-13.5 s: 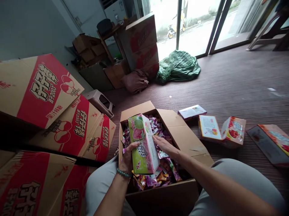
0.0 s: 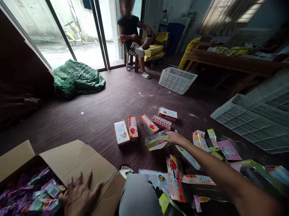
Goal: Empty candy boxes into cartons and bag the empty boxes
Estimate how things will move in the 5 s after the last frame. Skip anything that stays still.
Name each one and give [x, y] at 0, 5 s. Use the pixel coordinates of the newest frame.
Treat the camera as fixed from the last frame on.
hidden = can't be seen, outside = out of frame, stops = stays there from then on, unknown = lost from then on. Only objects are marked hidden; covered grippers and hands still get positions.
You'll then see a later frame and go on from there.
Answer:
orange and red fruit candy box: [133, 128] outside

